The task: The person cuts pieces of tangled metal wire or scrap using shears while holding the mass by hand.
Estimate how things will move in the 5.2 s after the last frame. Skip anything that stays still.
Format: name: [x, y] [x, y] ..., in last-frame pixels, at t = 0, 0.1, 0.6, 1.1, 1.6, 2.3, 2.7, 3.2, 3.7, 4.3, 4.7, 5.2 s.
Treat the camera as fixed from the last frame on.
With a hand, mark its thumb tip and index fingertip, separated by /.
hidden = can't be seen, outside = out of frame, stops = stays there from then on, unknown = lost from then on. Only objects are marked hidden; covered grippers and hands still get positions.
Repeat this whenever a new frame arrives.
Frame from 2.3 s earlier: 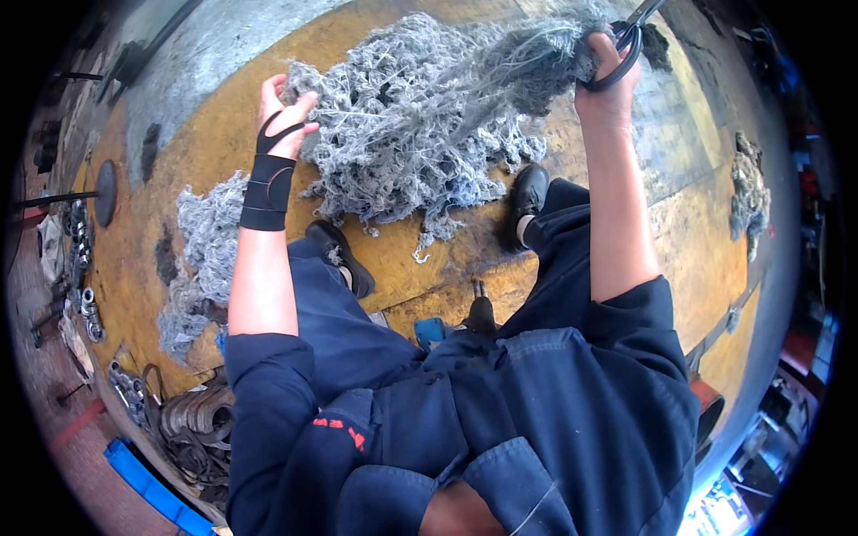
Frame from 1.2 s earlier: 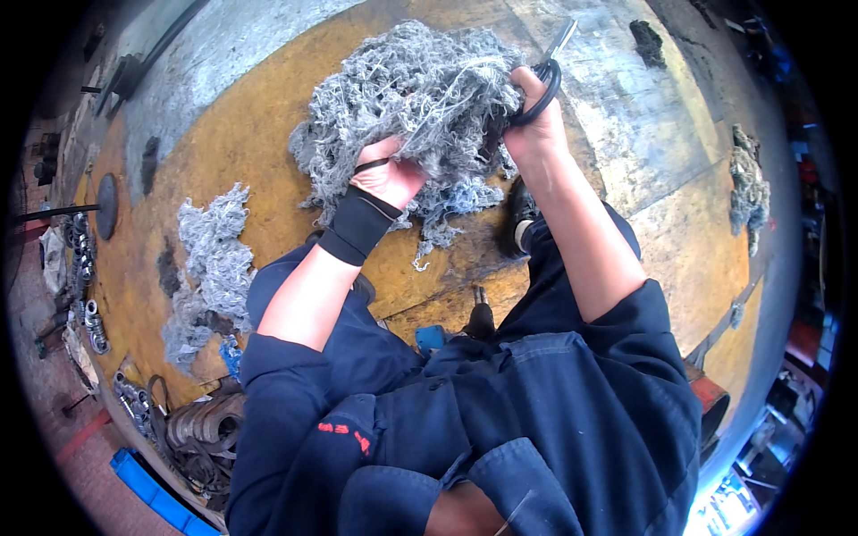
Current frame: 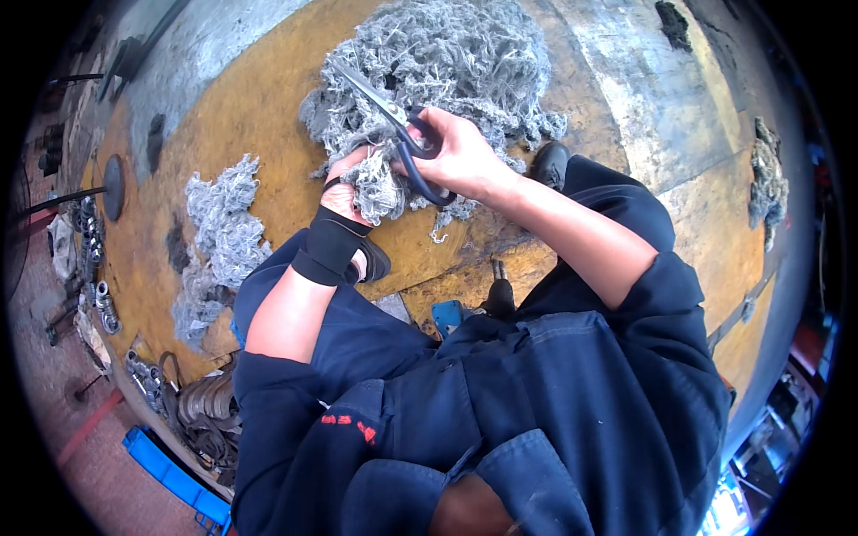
black-handled scissors: [404, 131] [412, 131] [450, 144] [423, 151] [462, 181] [461, 239] [438, 247] [425, 232] [475, 221] [455, 242] [491, 185] [476, 187]
clump of tangled grey strands: [378, 185] [370, 192] [365, 172] [361, 216] [418, 312] [406, 315] [388, 320] [397, 324] [389, 320] [397, 334] [394, 343] [396, 347]
left hand: [369, 142]/[396, 132] [361, 144]/[390, 136] [370, 127]/[404, 131] [394, 153]/[418, 167] [452, 261]/[451, 292] [435, 260]/[440, 287] [432, 268]/[426, 283] [433, 293]/[435, 284] [431, 278]/[428, 296] [447, 299]/[436, 307] [451, 313]/[438, 324] [457, 322]/[440, 331]
right hand: [394, 167]/[415, 142] [398, 169]/[422, 144] [425, 125]/[422, 161] [418, 183]/[419, 175] [435, 194]/[481, 214] [438, 248]/[490, 265] [417, 257]/[473, 263] [412, 232]/[461, 253] [453, 231]/[501, 247] [429, 243]/[476, 259] [470, 205]/[523, 197] [454, 198]/[509, 203]

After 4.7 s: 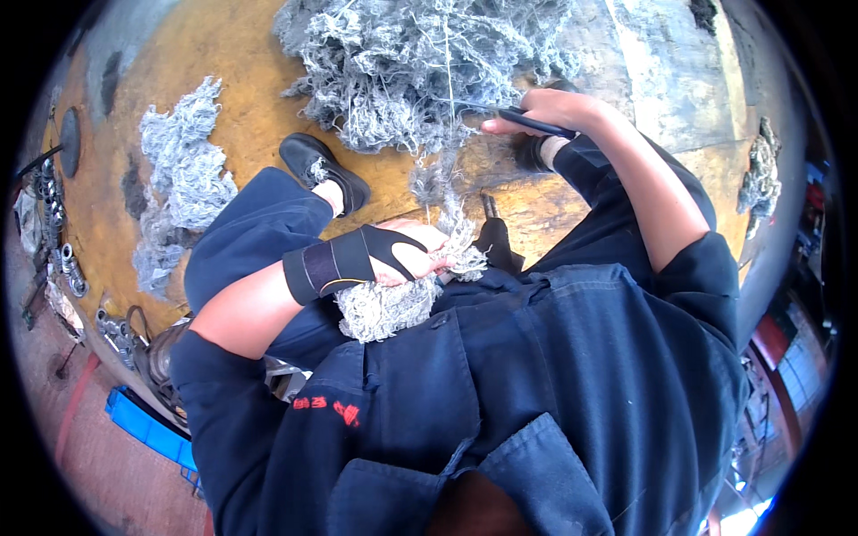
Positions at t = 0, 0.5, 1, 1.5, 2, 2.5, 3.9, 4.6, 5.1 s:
black-handled scissors: [509, 117] [490, 117] [450, 80] [445, 63] [480, 23] outside outside [522, 1] [513, 12]
clump of tangled grey strands: [391, 301] [396, 303] [397, 266] [351, 138] [346, 73] [101, 136] [193, 185] stops
left hand: [452, 261]/[434, 272] [460, 273]/[436, 280] [444, 221]/[431, 225] [352, 60]/[331, 25] outside [59, 127]/[61, 127] [317, 159]/[313, 160] [391, 114]/[367, 102] [390, 101]/[373, 90]
right hand: [485, 137]/[541, 136] [466, 126]/[525, 140] [436, 88]/[494, 118] [416, 84]/[477, 114] [443, 35]/[493, 69] outside/[526, 26] outside/[505, 37] outside/[489, 51] outside/[485, 57]

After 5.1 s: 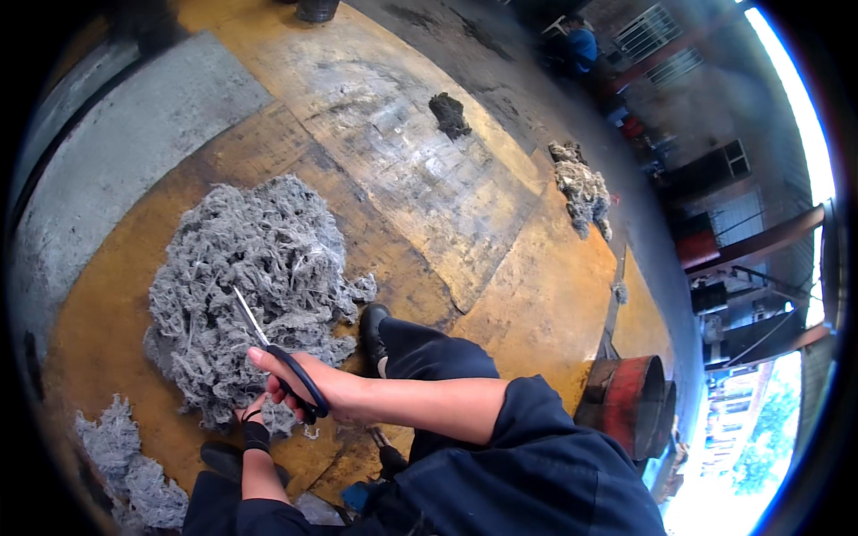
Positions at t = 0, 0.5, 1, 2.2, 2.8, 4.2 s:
black-handled scissors: [272, 350] [239, 333] [220, 327] [250, 308] [320, 243] [279, 404]
clump of tangled grey strands: hidden [212, 371] [187, 355] [218, 337] [202, 342] [270, 422]
left hand: [258, 392]/[242, 386] [203, 357]/[213, 336] [166, 335]/[189, 308] [181, 307]/[174, 296] [120, 352]/[107, 356] [200, 337]/[222, 333]
right hand: [252, 345]/[277, 389] [228, 370]/[258, 334] [229, 377]/[234, 317] [260, 343]/[248, 324] [310, 269]/[307, 263] [296, 432]/[274, 413]

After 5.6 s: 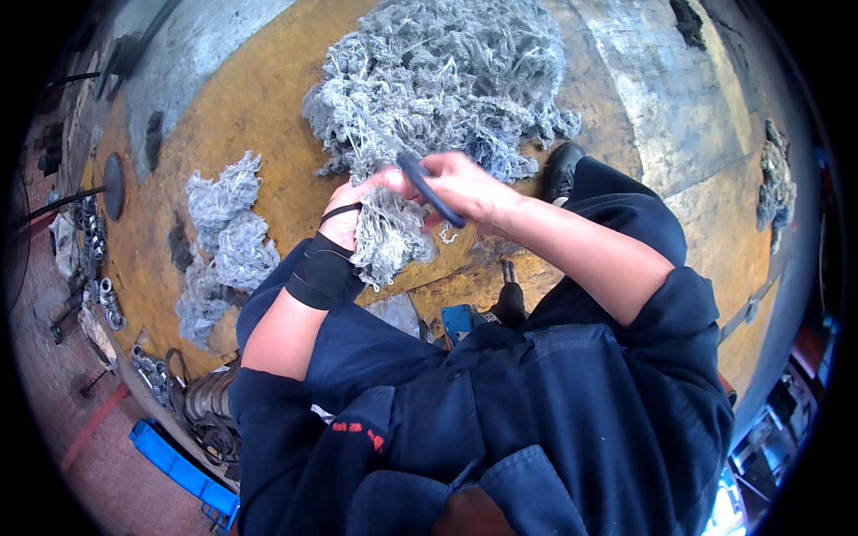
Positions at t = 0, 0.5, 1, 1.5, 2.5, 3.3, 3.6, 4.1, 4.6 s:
black-handled scissors: [409, 166] [408, 143] [453, 129] [471, 228] [436, 237] [484, 252] [467, 247] [455, 224] [429, 227]
clump of tangled grey strands: [389, 234] [399, 250] [406, 253] [414, 281] [412, 300] [404, 328] [418, 340] [436, 350] [445, 356]
left hand: [383, 170]/[400, 175] [388, 182]/[407, 181] [400, 207]/[416, 199] [411, 236]/[425, 234] [404, 259]/[417, 251] [404, 294]/[412, 280] [429, 316]/[429, 295] [454, 336]/[455, 307] [457, 345]/[471, 310]
right hand: [392, 183]/[415, 189] [393, 182]/[409, 163] [414, 171]/[435, 173] [447, 243]/[503, 253] [420, 250]/[468, 258] [463, 259]/[512, 279] [447, 252]/[487, 276] [433, 236]/[485, 247] [405, 235]/[456, 241]

